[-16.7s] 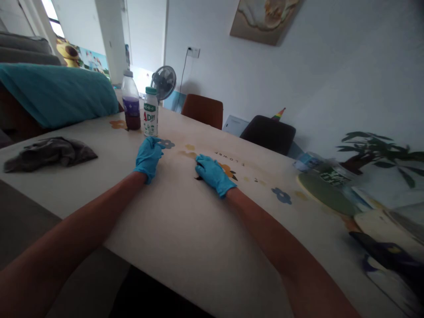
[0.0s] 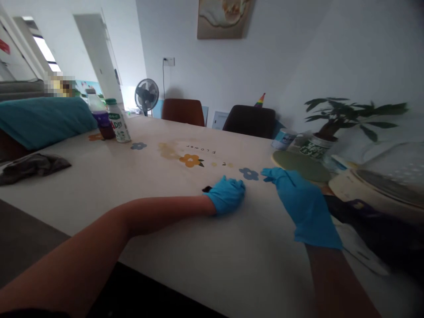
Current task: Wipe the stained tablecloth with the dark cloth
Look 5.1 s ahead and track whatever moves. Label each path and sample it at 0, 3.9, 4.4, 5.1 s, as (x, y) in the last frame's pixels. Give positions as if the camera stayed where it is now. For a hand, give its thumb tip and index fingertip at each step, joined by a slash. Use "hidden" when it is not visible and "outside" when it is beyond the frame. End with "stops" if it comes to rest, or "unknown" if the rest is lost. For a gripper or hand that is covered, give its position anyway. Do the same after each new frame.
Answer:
small dark wiping cloth: (207, 189) (230, 160) (165, 141) (180, 149)
left hand: (236, 193)/(240, 189) (248, 164)/(253, 162) (187, 142)/(183, 137) (226, 159)/(224, 157)
right hand: (276, 174)/(264, 176) (264, 201)/(253, 186) (262, 198)/(250, 192) (257, 188)/(271, 181)

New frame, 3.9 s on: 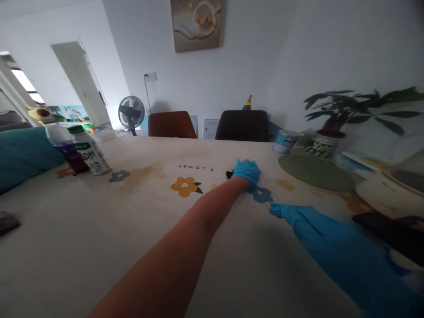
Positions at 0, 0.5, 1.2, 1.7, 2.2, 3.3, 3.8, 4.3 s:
small dark wiping cloth: (230, 175) (153, 163) (171, 171) (186, 177) (144, 177) (149, 201) (176, 223) (213, 253)
left hand: (252, 177)/(255, 173) (177, 160)/(172, 156) (225, 176)/(223, 173) (210, 173)/(209, 170) (176, 175)/(172, 168) (178, 192)/(180, 192) (160, 184)/(164, 191) (282, 306)/(270, 283)
right hand: (285, 230)/(267, 211) (283, 229)/(263, 217) (270, 210)/(282, 196) (269, 210)/(283, 197) (268, 208)/(282, 196) stops

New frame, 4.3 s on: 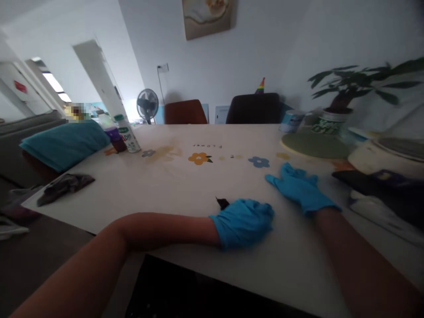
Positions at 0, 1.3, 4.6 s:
small dark wiping cloth: (223, 203) (232, 198) hidden
left hand: (269, 229)/(264, 220) (280, 211)/(270, 210) unknown

